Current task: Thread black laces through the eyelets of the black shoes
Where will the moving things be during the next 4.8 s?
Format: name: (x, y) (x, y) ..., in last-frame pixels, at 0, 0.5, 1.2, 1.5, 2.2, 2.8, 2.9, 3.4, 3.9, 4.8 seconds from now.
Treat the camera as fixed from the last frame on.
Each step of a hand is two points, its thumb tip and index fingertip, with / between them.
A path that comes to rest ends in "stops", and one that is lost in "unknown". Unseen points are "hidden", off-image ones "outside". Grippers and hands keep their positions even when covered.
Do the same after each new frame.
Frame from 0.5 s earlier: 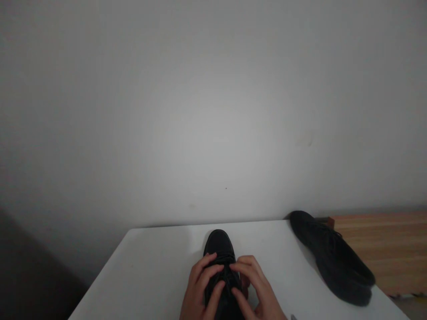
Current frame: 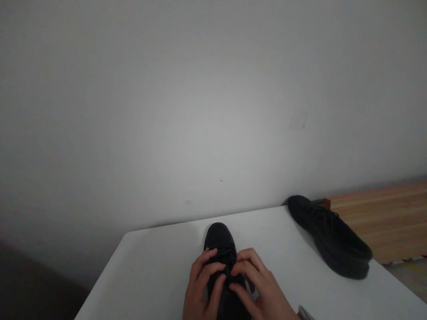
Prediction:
black leather shoe: (225, 274) (229, 278) (231, 283) (232, 284) (229, 289) stops
black shoelace: (228, 264) (232, 267) (236, 274) (237, 278) (229, 267) stops
left hand: (218, 276)/(223, 268) (222, 283)/(225, 270) (223, 282)/(230, 276) (221, 283)/(227, 282) (200, 265)/(209, 289) (218, 273)/(220, 279) (218, 274)/(219, 280) (219, 274)/(223, 274) (217, 273)/(220, 279) (215, 275)/(219, 279)
right hand: (237, 282)/(231, 279) (240, 282)/(236, 287) (258, 274)/(260, 284) (261, 273)/(259, 284) (241, 262)/(239, 266) (240, 261)/(240, 269) (241, 260)/(240, 269) (240, 264)/(239, 269) (244, 258)/(243, 270) (247, 264)/(243, 273)

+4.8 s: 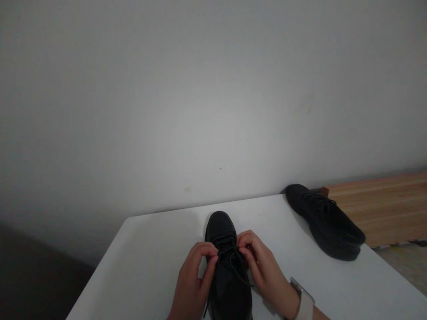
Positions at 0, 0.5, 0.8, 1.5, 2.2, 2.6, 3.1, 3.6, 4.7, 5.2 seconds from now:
left hand: (213, 256)/(217, 260) (213, 262)/(213, 253) (214, 257)/(214, 259) (211, 254)/(211, 260) (211, 252)/(210, 252) (208, 250)/(206, 251) (213, 252)/(213, 257) (214, 253)/(209, 262) (206, 269)/(209, 295) (212, 251)/(215, 248)
right hand: (243, 246)/(239, 254) (239, 251)/(232, 244) (239, 248)/(238, 255) (244, 241)/(240, 241) (244, 239)/(241, 245) (246, 237)/(246, 245) (237, 251)/(238, 253) (241, 245)/(242, 254) (268, 268)/(262, 290) (239, 241)/(240, 249)

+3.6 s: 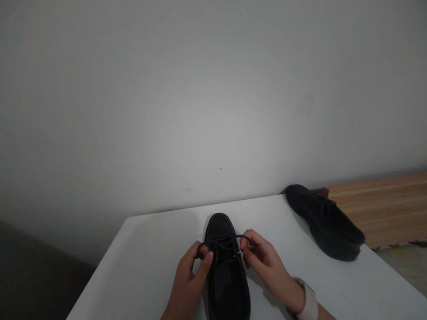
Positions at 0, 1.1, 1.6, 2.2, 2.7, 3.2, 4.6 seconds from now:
left hand: (215, 252)/(209, 262) (207, 268)/(210, 294) (213, 250)/(216, 247) (212, 249)/(216, 251) (207, 246)/(207, 249) (212, 250)/(214, 253) (209, 247)/(211, 251)
right hand: (241, 244)/(243, 253) (269, 266)/(262, 289) (240, 240)/(240, 249) (240, 243)/(239, 250) (240, 241)/(239, 247) (239, 241)/(239, 246) (243, 235)/(243, 245)

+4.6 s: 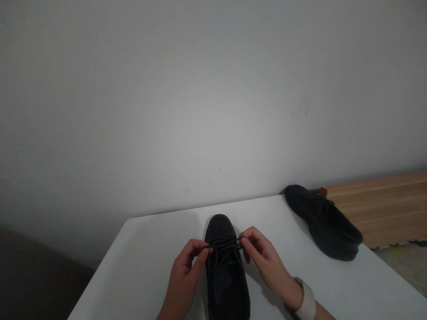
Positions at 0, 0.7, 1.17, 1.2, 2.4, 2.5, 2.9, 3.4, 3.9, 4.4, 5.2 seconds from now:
black shoelace: (225, 248) (225, 248) (224, 246) (224, 246) (223, 242) (222, 241) (222, 240) (222, 243) (225, 253) (224, 251) (227, 255)
left hand: (208, 249)/(210, 253) (213, 251)/(210, 259) (202, 243)/(201, 251) (204, 244)/(202, 251) (210, 249)/(207, 256) (207, 246)/(205, 253) (196, 240)/(194, 249) (193, 263)/(203, 241) (187, 247)/(198, 275) (211, 251)/(215, 245) (213, 252)/(213, 259)
right hand: (241, 237)/(242, 246) (236, 242)/(240, 251) (243, 233)/(245, 243) (242, 235)/(244, 244) (238, 240)/(241, 246) (242, 235)/(244, 243) (254, 226)/(253, 240) (262, 244)/(259, 273) (249, 231)/(247, 246) (235, 243)/(234, 242) (240, 249)/(241, 252)

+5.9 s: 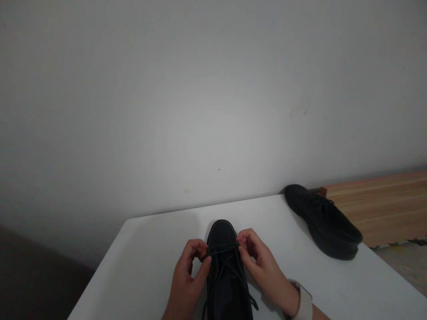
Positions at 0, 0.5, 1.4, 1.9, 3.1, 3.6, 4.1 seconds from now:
left hand: (210, 256)/(206, 252) (207, 248)/(208, 254) (210, 249)/(208, 254) (200, 247)/(201, 259) (206, 250)/(205, 259) (212, 254)/(209, 264) (190, 239)/(195, 249)
right hand: (238, 244)/(236, 245) (238, 243)/(242, 250) (248, 229)/(246, 231) (249, 231)/(248, 234) (260, 223)/(255, 231) (237, 240)/(244, 251) (246, 229)/(245, 239)

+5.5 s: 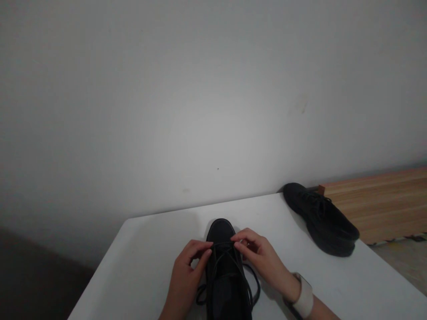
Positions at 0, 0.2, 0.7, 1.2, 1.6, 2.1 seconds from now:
left hand: (211, 250)/(214, 247) (211, 249)/(214, 251) (209, 250)/(211, 253) (210, 252)/(213, 257) (213, 252)/(213, 254) (212, 253)/(208, 265)
right hand: (234, 242)/(231, 241) (234, 241)/(231, 245) (235, 241)/(232, 245) (239, 245)/(236, 249) (237, 246)/(238, 253) (250, 230)/(254, 241)

